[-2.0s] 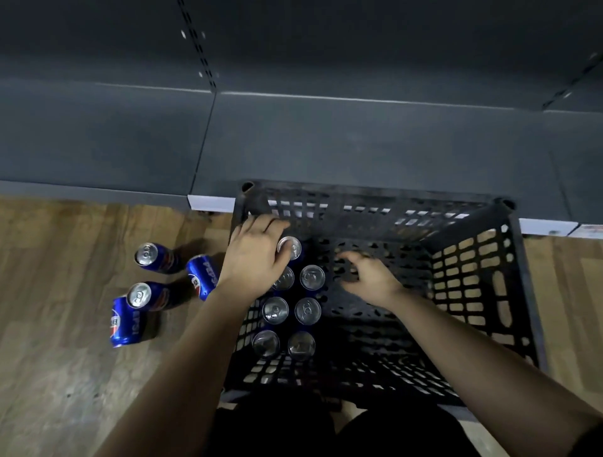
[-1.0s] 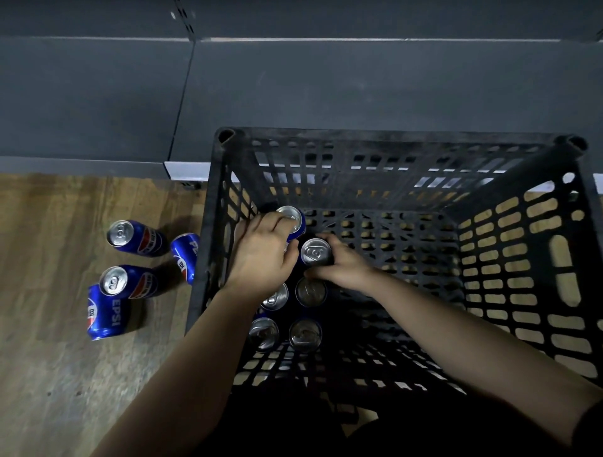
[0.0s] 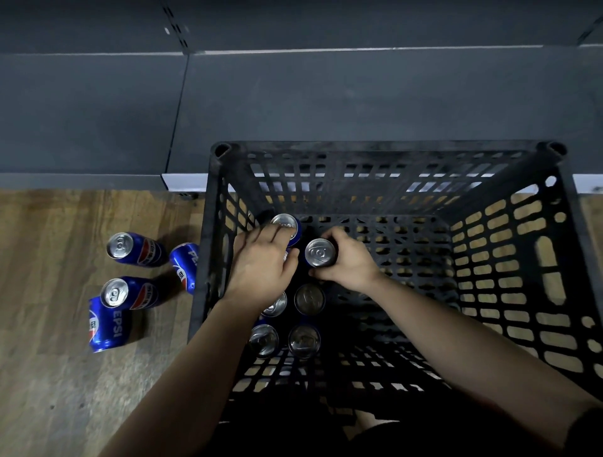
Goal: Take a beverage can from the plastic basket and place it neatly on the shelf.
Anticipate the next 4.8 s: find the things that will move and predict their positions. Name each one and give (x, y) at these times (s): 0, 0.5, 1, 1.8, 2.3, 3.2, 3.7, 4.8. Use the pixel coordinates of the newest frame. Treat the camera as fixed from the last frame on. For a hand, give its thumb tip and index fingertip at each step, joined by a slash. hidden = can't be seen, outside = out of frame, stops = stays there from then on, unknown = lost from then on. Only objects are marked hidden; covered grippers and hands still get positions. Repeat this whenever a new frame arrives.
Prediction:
blue Pepsi can: (320, 255) (367, 176) hidden hidden hidden hidden hidden hidden
left hand: (294, 251)/(290, 237) (292, 181)/(288, 157) unknown
right hand: (309, 276)/(321, 245) (343, 210)/(352, 157) unknown

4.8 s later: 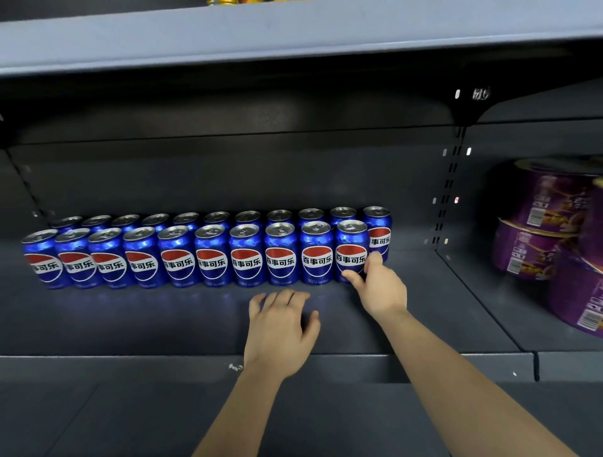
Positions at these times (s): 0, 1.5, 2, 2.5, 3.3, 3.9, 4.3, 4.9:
left hand: (315, 310)/(308, 293) outside/(69, 445) outside outside outside outside outside outside
right hand: (347, 270)/(368, 270) (108, 451)/(118, 438) outside outside outside outside outside outside

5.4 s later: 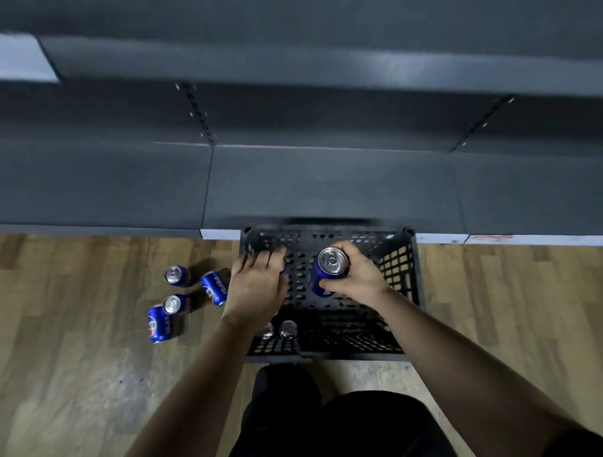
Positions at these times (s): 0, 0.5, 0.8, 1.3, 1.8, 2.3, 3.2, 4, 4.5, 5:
left hand: (282, 277)/(277, 254) (341, 17)/outside unknown
right hand: (321, 288)/(328, 256) (468, 39)/outside unknown

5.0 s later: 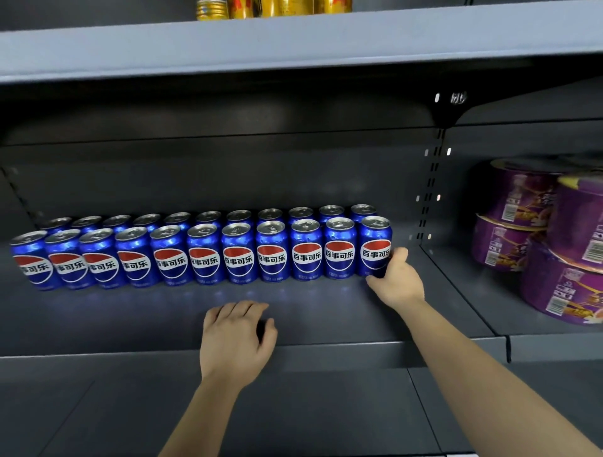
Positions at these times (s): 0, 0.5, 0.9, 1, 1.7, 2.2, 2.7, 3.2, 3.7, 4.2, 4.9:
left hand: (267, 320)/(263, 315) (217, 346)/(220, 330) (65, 424)/(84, 393) (35, 456)/(58, 421) outside outside outside outside outside outside outside
right hand: (367, 279)/(390, 261) (342, 297)/(360, 263) (215, 357)/(229, 323) (179, 390)/(195, 355) outside outside outside outside outside outside outside

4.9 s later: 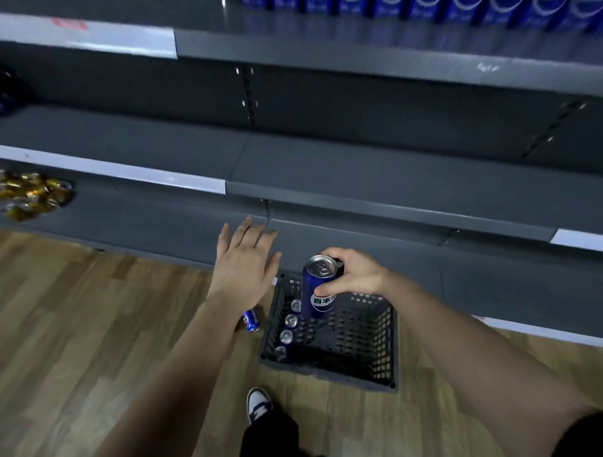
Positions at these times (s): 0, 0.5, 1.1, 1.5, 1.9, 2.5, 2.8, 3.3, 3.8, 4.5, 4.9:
blue Pepsi can: (320, 285) (284, 164) outside outside outside outside stops
left hand: (275, 253)/(269, 237) (232, 155)/(231, 140) (174, 53)/(175, 29) (178, 17)/(187, 19) (188, 14)/(195, 31) (180, 8)/(190, 35) (179, 7)/(189, 32) (176, 9)/(187, 34) (182, 22)/(192, 45) (266, 194)/(259, 208) (279, 269)/(274, 275)
right hand: (316, 293)/(316, 271) (283, 172)/(290, 150) outside outside outside (233, 9)/outside (232, 2)/outside (232, 5)/outside (251, 19)/(268, 4) (348, 212)/(352, 196) (353, 291)/(353, 278)

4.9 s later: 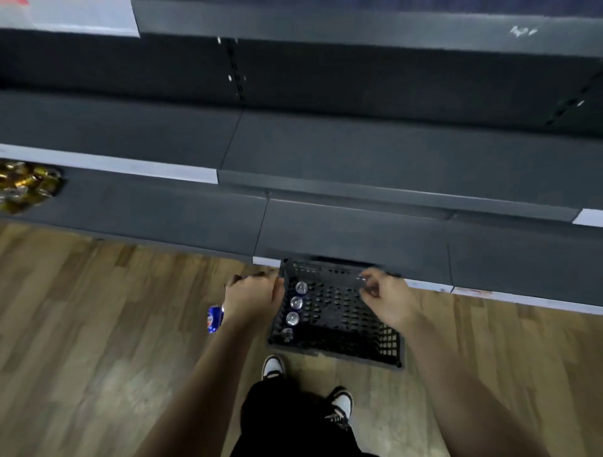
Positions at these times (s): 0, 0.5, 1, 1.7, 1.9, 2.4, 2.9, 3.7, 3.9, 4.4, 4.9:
blue Pepsi can: (301, 288) (301, 288) (301, 288) (301, 290) (302, 289) (302, 289) (305, 287) (333, 248) (350, 218) (365, 81) outside
left hand: (279, 275)/(275, 278) (266, 284)/(261, 292) (277, 291)/(273, 292) (264, 294)/(262, 291) (266, 297)/(263, 293) (268, 297)/(266, 296) (267, 293)/(265, 292) (264, 244)/(262, 238) (264, 218)/(264, 209) (242, 109)/(246, 113) outside
right hand: (360, 289)/(360, 275) (330, 291)/(330, 281) (318, 297)/(318, 287) (302, 294)/(306, 281) (300, 295)/(303, 281) (302, 298)/(302, 280) (303, 297)/(305, 282) (328, 253)/(333, 236) (343, 222)/(352, 203) (350, 73)/(370, 50) outside

